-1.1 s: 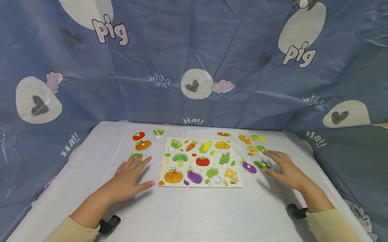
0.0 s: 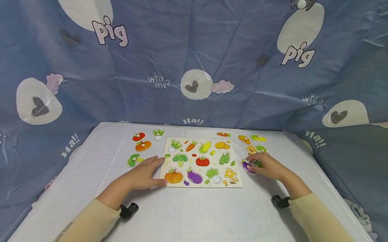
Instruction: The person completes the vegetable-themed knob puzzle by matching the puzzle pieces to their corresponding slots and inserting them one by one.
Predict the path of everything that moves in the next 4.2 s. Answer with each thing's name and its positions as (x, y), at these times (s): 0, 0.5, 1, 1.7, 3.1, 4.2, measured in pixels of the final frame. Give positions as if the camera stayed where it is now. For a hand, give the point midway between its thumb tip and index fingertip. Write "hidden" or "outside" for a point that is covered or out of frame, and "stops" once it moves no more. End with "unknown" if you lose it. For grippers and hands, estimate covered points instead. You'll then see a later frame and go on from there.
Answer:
purple eggplant puzzle piece: (249, 167) (249, 167) (248, 166) (249, 167) (226, 165) (199, 173)
right hand: (243, 165) (242, 167) (241, 168) (243, 168) (220, 167) (193, 173)

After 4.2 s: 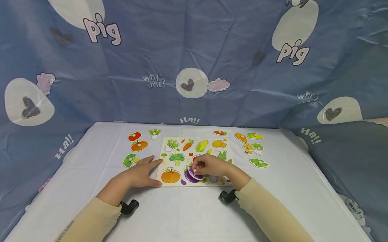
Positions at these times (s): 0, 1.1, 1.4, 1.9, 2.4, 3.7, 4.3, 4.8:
right hand: (190, 172) (185, 175) (186, 176) (191, 172) (202, 166) (244, 158) (254, 157) (255, 160)

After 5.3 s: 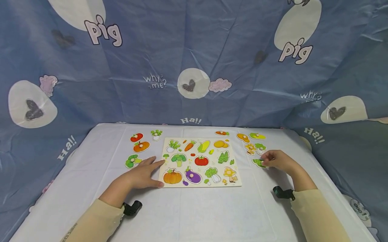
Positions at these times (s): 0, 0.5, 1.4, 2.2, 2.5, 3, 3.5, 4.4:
green pea pod puzzle piece: (261, 163) (261, 163) (259, 163) (248, 160) (242, 160) (232, 159) (226, 158) (224, 158)
right hand: (257, 163) (257, 163) (254, 163) (244, 160) (238, 159) (228, 158) (222, 156) (219, 158)

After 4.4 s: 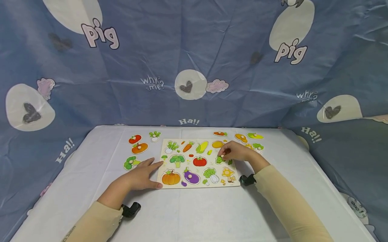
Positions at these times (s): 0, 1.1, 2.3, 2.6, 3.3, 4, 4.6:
right hand: (217, 158) (217, 158) (239, 150) (244, 148) (244, 146) (243, 148) (243, 149)

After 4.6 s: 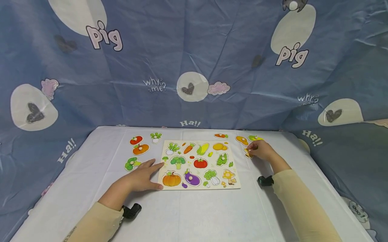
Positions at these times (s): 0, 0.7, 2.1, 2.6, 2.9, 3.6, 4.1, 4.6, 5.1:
yellow-orange mushroom puzzle piece: (249, 152) (246, 156) (236, 169) (231, 175) stops
right hand: (244, 152) (242, 154) (232, 168) (227, 174) (225, 176) (223, 177) (224, 177) (224, 177) (228, 175)

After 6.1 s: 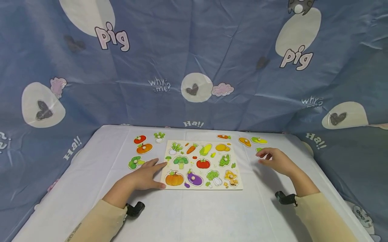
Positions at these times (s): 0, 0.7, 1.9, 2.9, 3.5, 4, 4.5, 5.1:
green and white cabbage puzzle piece: (261, 152) (261, 152) (262, 154) (259, 157) (257, 161) (252, 164) (245, 168) (235, 171)
right hand: (253, 159) (258, 152) (257, 153) (255, 157) (253, 161) (247, 165) (241, 169) (232, 172)

